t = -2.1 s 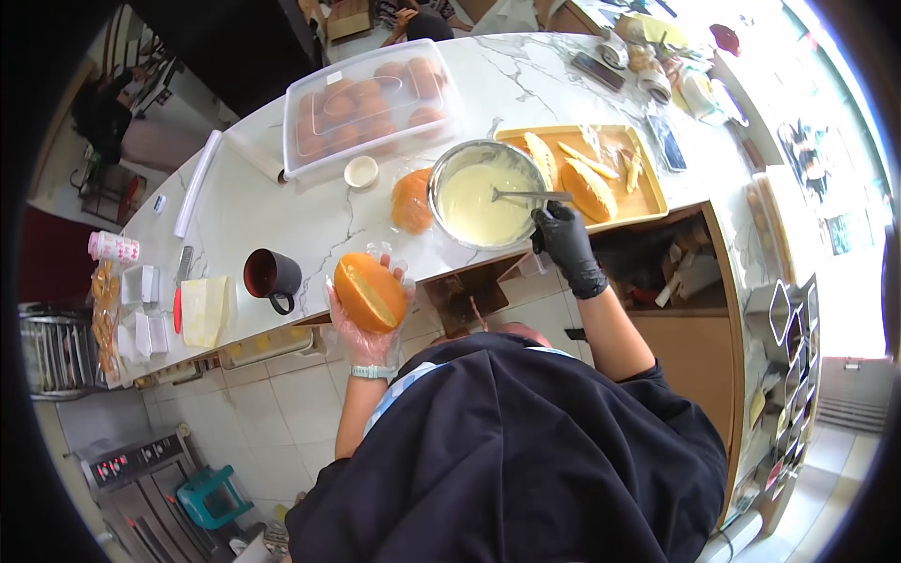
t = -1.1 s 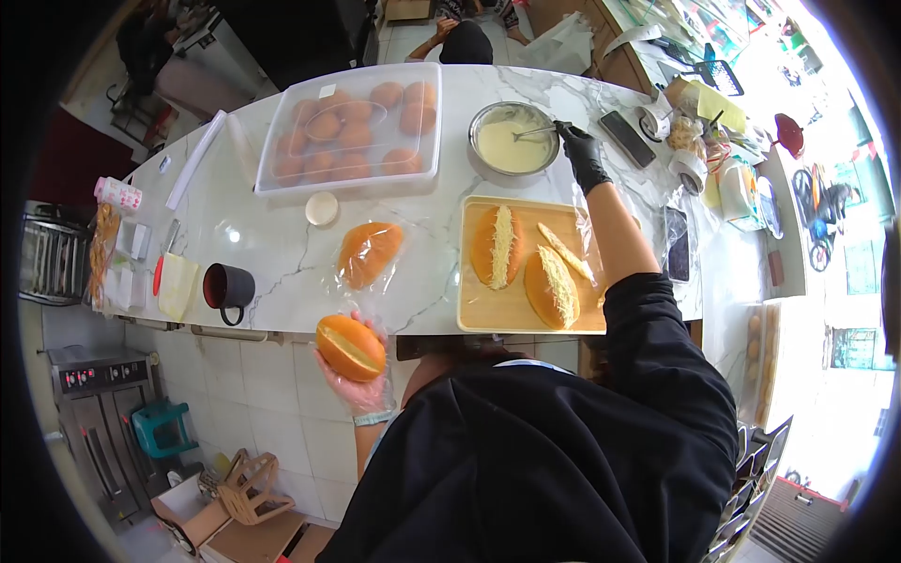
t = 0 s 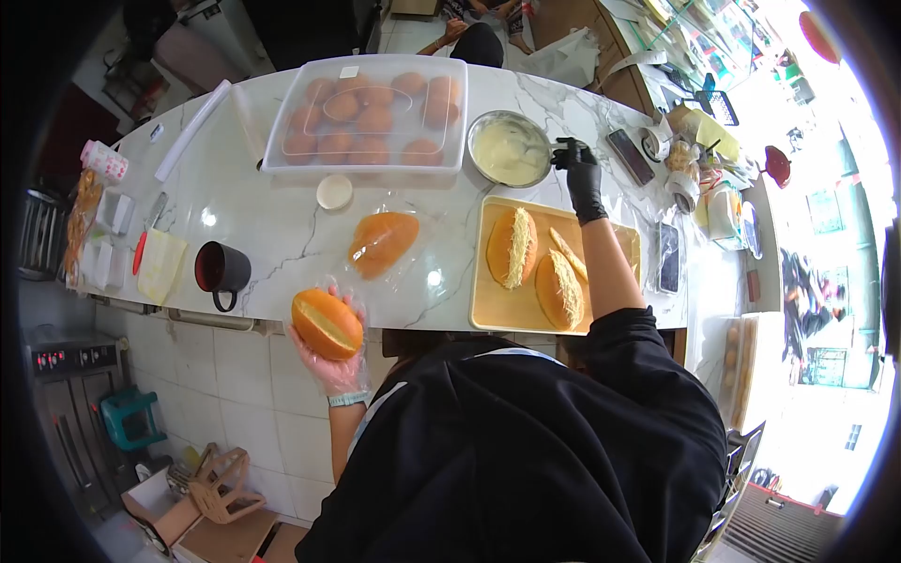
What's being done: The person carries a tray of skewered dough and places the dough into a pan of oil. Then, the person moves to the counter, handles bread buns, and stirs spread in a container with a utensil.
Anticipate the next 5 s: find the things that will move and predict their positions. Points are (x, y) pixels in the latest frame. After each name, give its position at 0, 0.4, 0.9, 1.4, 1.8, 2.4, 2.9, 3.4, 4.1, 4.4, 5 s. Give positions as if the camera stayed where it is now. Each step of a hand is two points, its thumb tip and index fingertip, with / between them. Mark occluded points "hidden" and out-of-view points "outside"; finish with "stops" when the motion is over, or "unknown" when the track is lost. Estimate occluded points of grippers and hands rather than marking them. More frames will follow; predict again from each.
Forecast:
split plain bread bun: (327, 324) (344, 326) (355, 325) (359, 326) (386, 303) (487, 299) (487, 294) (493, 297) stops
steel bowl of cream spread: (510, 149) (504, 156) (507, 160) (510, 159) (510, 159) (510, 159) (510, 159) (510, 159) (510, 159) (515, 158) (524, 171)
metal spoon: (542, 145) (531, 152) (547, 140) (532, 160) (545, 151) (560, 155) (559, 153) (566, 163) (566, 155) (568, 174) (553, 157)
left hand: (291, 326)/(314, 293) (312, 330)/(335, 295) (322, 331)/(345, 296) (327, 334)/(351, 298) (361, 308)/(386, 269) (505, 301)/(485, 289) (492, 267)/(490, 263) (490, 271)/(487, 269) (491, 205)/(487, 204) (502, 181)/(501, 184) (509, 183)/(509, 183)
right hand: (572, 141)/(557, 141) (560, 143)/(548, 146) (571, 134)/(559, 136) (566, 143)/(554, 148) (572, 144)/(560, 144) (580, 156)/(568, 152) (579, 161)/(569, 152) (589, 169)/(581, 160) (583, 156)/(577, 148) (574, 130)/(576, 134) (531, 148)/(517, 139)

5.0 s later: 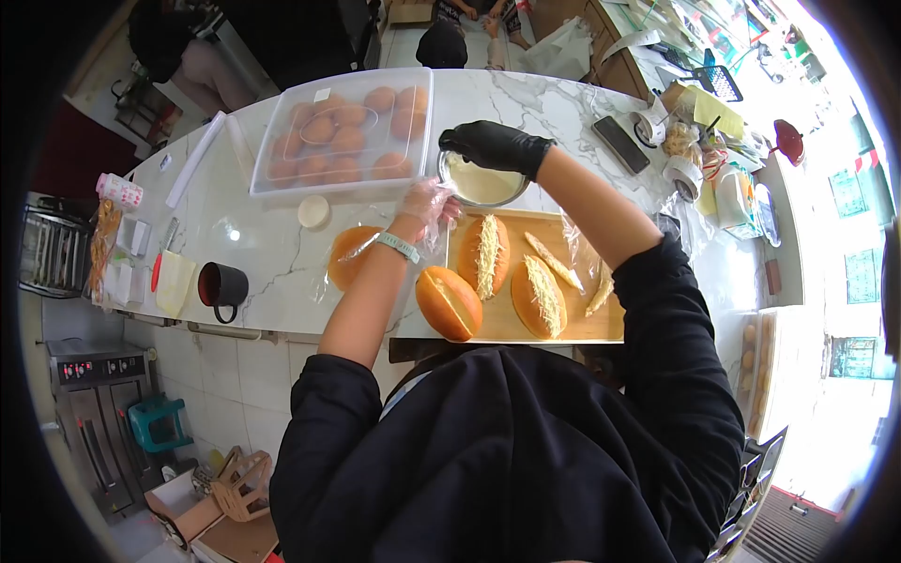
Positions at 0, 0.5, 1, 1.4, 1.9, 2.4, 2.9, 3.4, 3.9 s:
metal spoon: (490, 155) (474, 144) (490, 163) (511, 146) (494, 151) (482, 176) (509, 182) (504, 165) (503, 187)
right hand: (458, 151)/(443, 144) (495, 135)/(476, 130) (508, 147)/(501, 153) (512, 129)/(512, 129) (500, 141)/(492, 135) (509, 171)/(496, 159) (534, 184)/(534, 187) (522, 178)/(522, 180) (527, 191)/(531, 194)

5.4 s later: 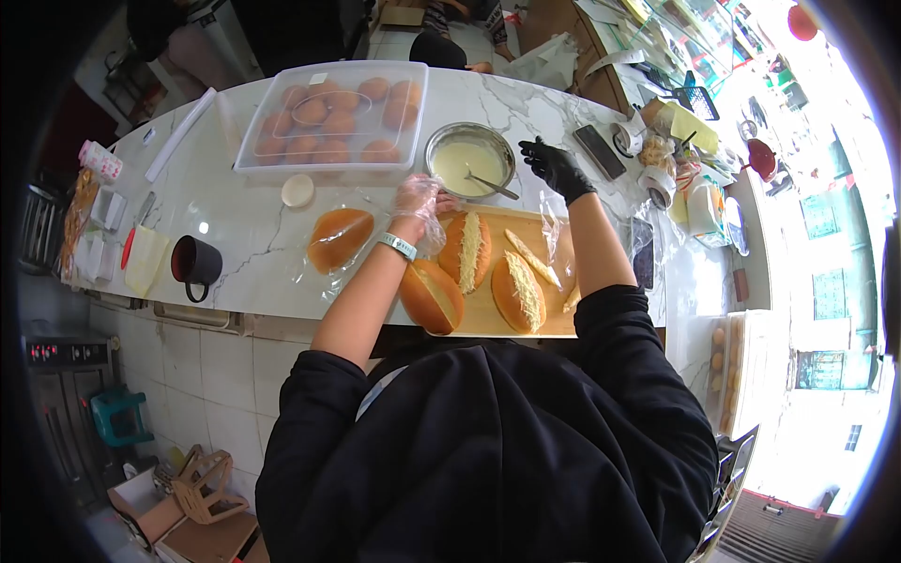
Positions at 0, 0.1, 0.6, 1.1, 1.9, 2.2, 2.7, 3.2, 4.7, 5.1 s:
left hand: (440, 180)/(433, 176) (440, 180)/(433, 176) (443, 180)/(434, 175) (445, 179)/(437, 177) (443, 179)/(437, 174) (445, 177)/(442, 176) (410, 191)/(416, 190) (380, 233)/(398, 224) (627, 399)/(631, 400) (652, 443)/(651, 442)
right hand: (535, 138)/(521, 145) (546, 132)/(528, 139) (544, 152)/(539, 145) (503, 154)/(519, 152) (515, 150)/(511, 149) (545, 166)/(543, 150) (669, 271)/(651, 247) (581, 427)/(577, 428) (550, 546)/(546, 542) (569, 562)/outside

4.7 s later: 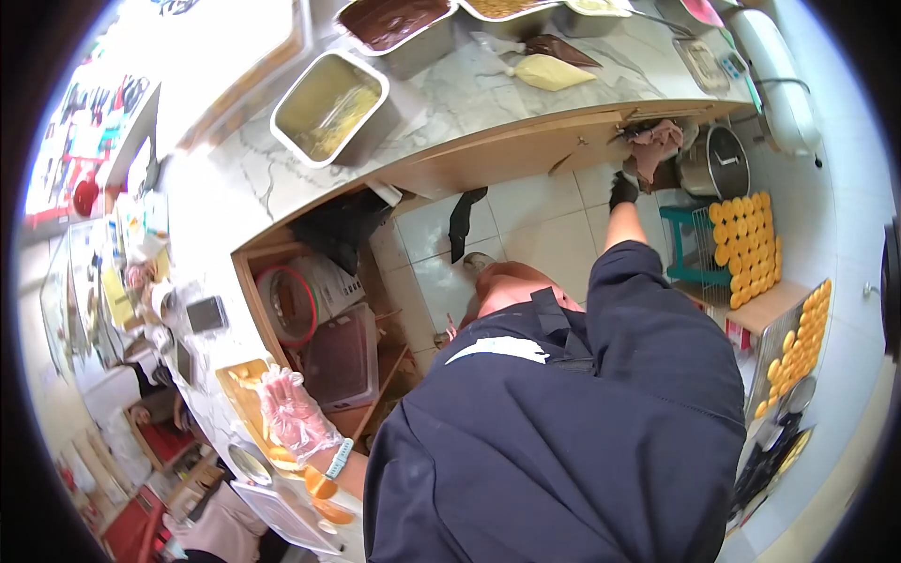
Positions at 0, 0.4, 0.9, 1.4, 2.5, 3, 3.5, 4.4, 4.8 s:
split plain bread bun: (320, 483) (320, 483) (320, 483) (320, 483) (324, 511) (323, 449) (353, 430) (336, 391) (360, 387)
left hand: (266, 401)/(267, 380) (287, 306)/(297, 284) (281, 333)/(296, 316) (285, 394)/(295, 381) (320, 530)/(321, 525) (314, 488)/(298, 466) (338, 462)/(324, 437) (313, 418)/(309, 377) (326, 396)/(335, 366)
right hand: (614, 166)/(610, 170) (640, 134)/(646, 132) (622, 107)/(624, 104) (518, 170)/(514, 167) (444, 251)/(445, 253) (475, 233)/(477, 235) (392, 320)/(393, 319) (426, 200)/(421, 216) (450, 197)/(444, 208)

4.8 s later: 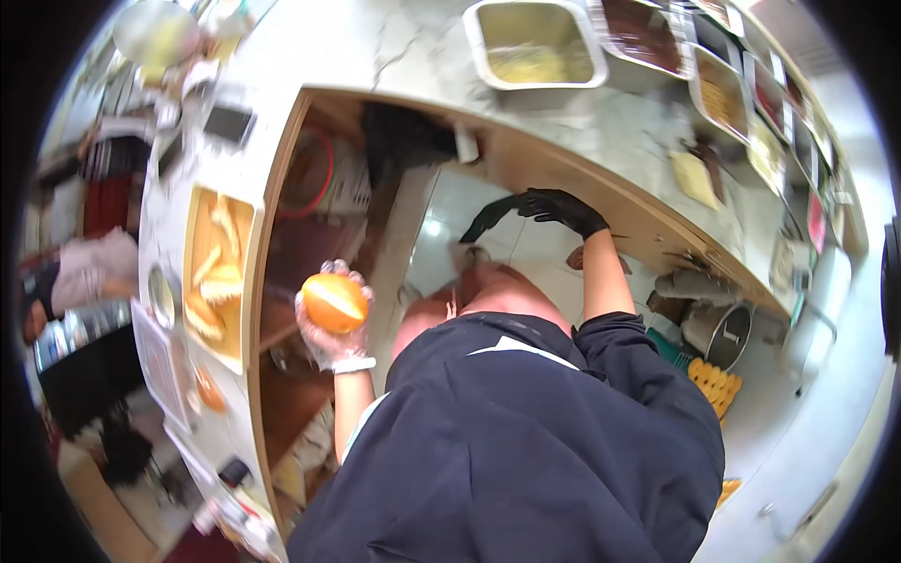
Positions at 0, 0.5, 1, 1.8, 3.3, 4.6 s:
split plain bread bun: (335, 303) (377, 357) (341, 401) (365, 457) hidden (387, 471)
left hand: (305, 295)/(331, 271) (349, 350)/(367, 334) (314, 409)/(320, 396) (343, 463)/(350, 455) unknown
right hand: (535, 197)/(520, 201) (491, 276)/(495, 283) (450, 246)/(458, 246) (249, 337)/(226, 319) (390, 326)/(387, 317) (255, 369)/(231, 360)

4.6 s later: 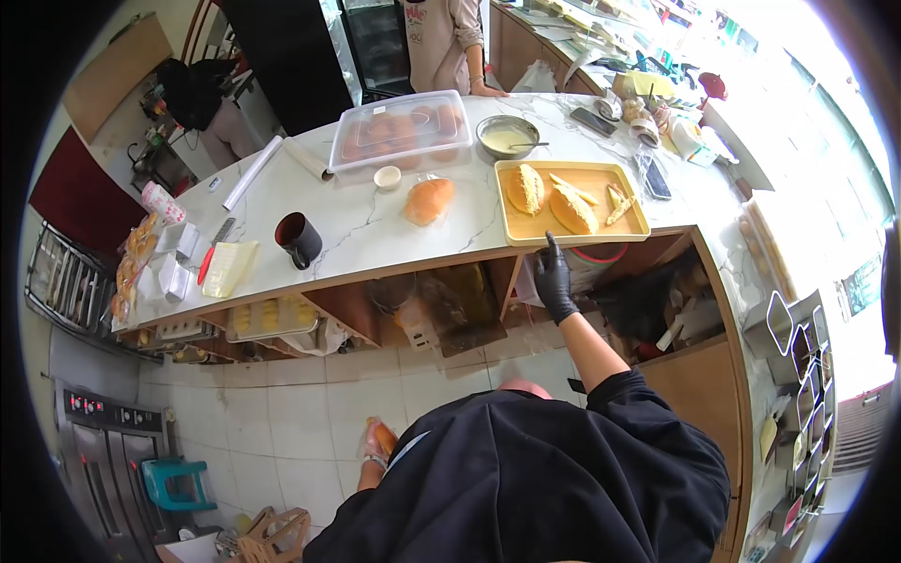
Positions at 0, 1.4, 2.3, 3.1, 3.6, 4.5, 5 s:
split plain bread bun: (384, 438) (393, 420) (461, 323) (399, 336) (432, 344) (481, 331) (484, 331)
left hand: (377, 424)/(382, 426) (385, 398)/(389, 406) (446, 299)/(474, 300) (363, 322)/(391, 301) (395, 323)/(430, 307) (461, 304)/(493, 298) (469, 300)/(498, 297)
right hand: (537, 258)/(548, 231) (510, 322)/(505, 319) (520, 344)/(516, 339) (427, 377)/(418, 335) (408, 262)/(411, 215) (475, 350)/(491, 306) (478, 344)/(493, 302)

